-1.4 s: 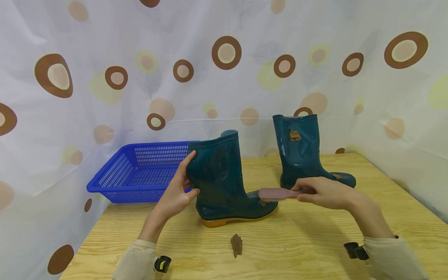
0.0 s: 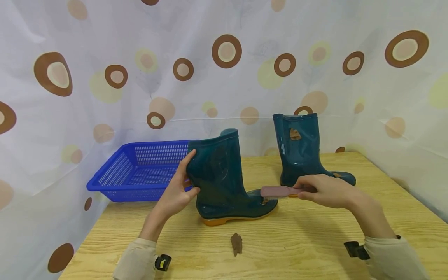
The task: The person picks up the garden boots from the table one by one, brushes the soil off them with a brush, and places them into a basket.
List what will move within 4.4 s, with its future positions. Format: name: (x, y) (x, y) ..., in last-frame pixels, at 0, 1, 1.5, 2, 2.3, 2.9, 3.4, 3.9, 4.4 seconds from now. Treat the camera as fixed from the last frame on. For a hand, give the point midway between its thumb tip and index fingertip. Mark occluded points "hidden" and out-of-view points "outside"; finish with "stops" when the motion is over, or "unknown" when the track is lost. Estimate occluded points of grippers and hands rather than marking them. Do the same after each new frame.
pink scrubbing brush: (287, 191) (291, 192) (294, 191) (287, 185) (277, 174) (268, 168) (266, 169) stops
brown clump of soil: (265, 201) (272, 203) (276, 208) (285, 223) stops
right hand: (297, 193) (301, 193) (304, 192) (300, 186) (288, 177) (278, 172) (275, 173) stops

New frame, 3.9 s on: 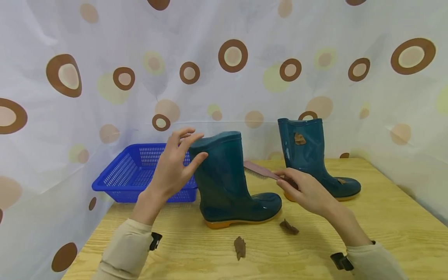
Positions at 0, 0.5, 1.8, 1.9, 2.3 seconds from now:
left hand: (212, 147) (234, 139) (239, 145) (238, 145) unknown

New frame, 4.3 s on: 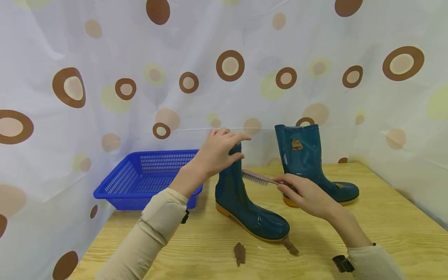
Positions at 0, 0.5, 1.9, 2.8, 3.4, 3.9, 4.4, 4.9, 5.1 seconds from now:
teal rubber boot with orange sole: (235, 194) (234, 193) (253, 182) (251, 190) stops
pink scrubbing brush: (269, 180) (267, 181) (283, 175) (279, 179) (279, 178) (281, 171) (284, 156) (280, 161) (281, 164)
brown clump of soil: hidden hidden (256, 158) (256, 158) (256, 158) (256, 158) (256, 158) (246, 161) (246, 161)
left hand: (252, 148) (237, 154) (252, 141) (239, 150) (238, 146) stops
right hand: (278, 183) (277, 184) (294, 177) (290, 181) (289, 180) (292, 175) (293, 163) (289, 167) (289, 169)

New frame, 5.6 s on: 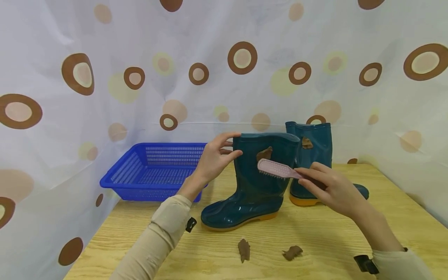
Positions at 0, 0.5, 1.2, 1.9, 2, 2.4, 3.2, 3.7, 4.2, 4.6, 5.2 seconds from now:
pink scrubbing brush: (289, 172) (295, 157) (288, 173) (290, 163) (289, 164) (288, 168) (292, 166) (287, 168) (288, 174) (285, 184) (285, 178)
brown clump of soil: (265, 154) (265, 161) (263, 155) (262, 161) (261, 161) (266, 155) (263, 164) (263, 167) (262, 170) (261, 172) (298, 235)
right hand: (299, 176) (305, 166) (299, 177) (300, 168) (299, 170) (299, 174) (303, 173) (298, 173) (299, 180) (296, 188) (296, 184)

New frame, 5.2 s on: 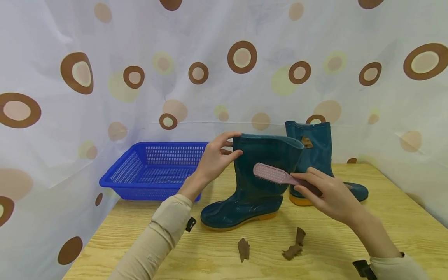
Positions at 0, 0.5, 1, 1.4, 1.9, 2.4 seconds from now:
pink scrubbing brush: (286, 177) (284, 190) (300, 177) (302, 177) (308, 170) hidden
right hand: (296, 183) (296, 192) (310, 183) (312, 182) (318, 176) unknown

